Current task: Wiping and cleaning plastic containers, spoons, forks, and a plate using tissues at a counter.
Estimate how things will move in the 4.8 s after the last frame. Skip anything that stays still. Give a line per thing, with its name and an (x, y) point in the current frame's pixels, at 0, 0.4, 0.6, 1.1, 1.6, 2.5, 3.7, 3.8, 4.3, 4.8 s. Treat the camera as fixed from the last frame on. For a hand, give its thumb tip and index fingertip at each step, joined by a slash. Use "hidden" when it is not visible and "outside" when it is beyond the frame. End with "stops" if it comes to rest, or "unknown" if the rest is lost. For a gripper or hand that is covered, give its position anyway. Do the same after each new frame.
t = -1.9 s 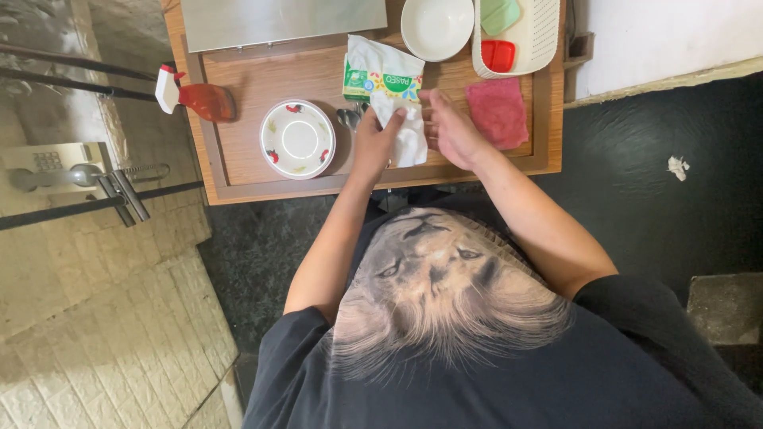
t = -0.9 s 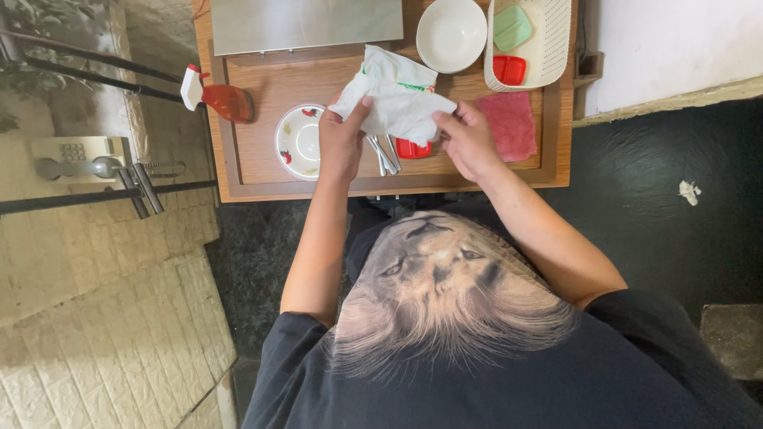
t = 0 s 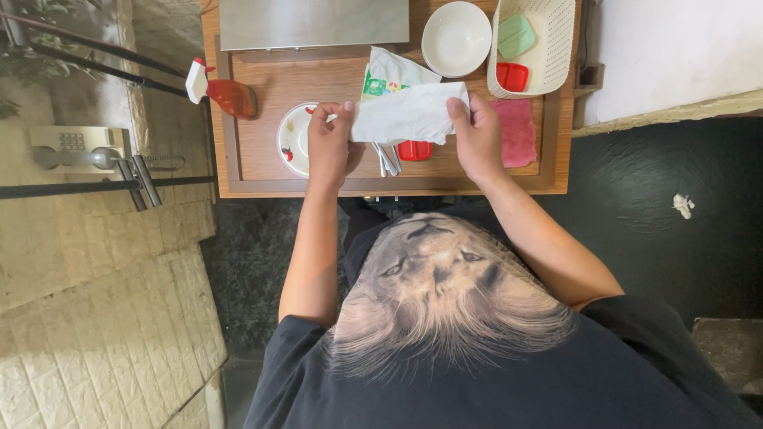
white tissue sheet: (408, 116) (405, 130) (392, 122) (381, 135) (398, 117) (403, 119) (411, 121) stops
left hand: (348, 104)/(346, 113) (362, 120)/(363, 107) (342, 101)/(347, 102) (344, 97)/(349, 99) (351, 102)/(360, 110) (350, 103)/(353, 100) (377, 133)/(366, 108) (375, 134)/(368, 113) (367, 115)/(368, 113) (389, 137)/(390, 125)
right hand: (451, 100)/(446, 106) (447, 113)/(442, 88) (453, 108)/(424, 108) (417, 133)/(411, 116) (460, 88)/(440, 88) (480, 77)/(450, 82) (444, 111)/(441, 96) (436, 125)/(435, 99) (456, 107)/(446, 100) (449, 115)/(440, 109)

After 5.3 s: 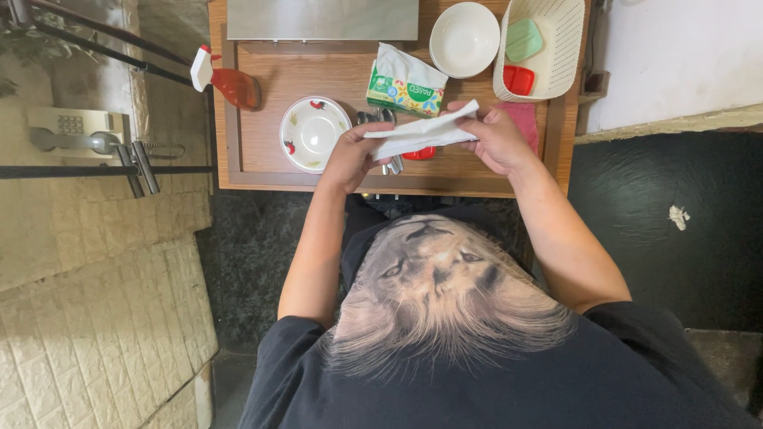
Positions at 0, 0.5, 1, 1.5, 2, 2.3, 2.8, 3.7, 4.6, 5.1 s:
white tissue sheet: (422, 131) (424, 137) (417, 104) (385, 99) (402, 96) (386, 85) (402, 92) (401, 103) (427, 119) (421, 116)
left hand: (382, 139)/(391, 128) (370, 144)/(376, 147) (428, 130)/(455, 133) (374, 87)/(392, 73) (399, 85)/(421, 74) (376, 71)/(399, 57) (397, 83)/(420, 73) (398, 88)/(411, 75) (432, 131)/(428, 115) (422, 110)/(417, 100)
right hand: (460, 118)/(452, 108) (464, 124)/(466, 126) (452, 110)/(453, 107) (444, 153)/(432, 156) (406, 126)/(401, 128) (407, 164)/(401, 165) (410, 132)/(407, 132) (416, 139)/(412, 118) (436, 114)/(424, 109) (429, 124)/(417, 111)

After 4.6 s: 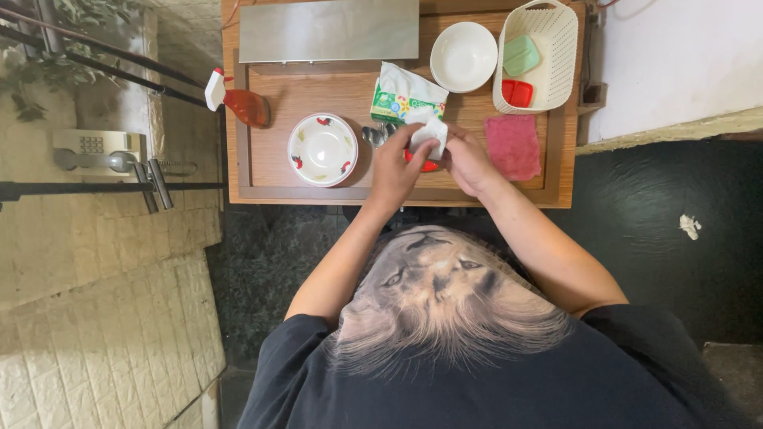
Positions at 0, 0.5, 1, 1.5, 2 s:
white tissue sheet: (429, 136) (424, 134) (427, 165) (466, 134) (455, 118)
left hand: (433, 147)/(430, 132) (424, 128)/(420, 118) (417, 149)/(430, 144) (331, 193)/(336, 192) (308, 168)/(289, 173)
right hand: (438, 132)/(426, 127) (431, 141)/(419, 129) (437, 174)/(433, 179) (469, 143)/(468, 143) (463, 157)/(472, 159)

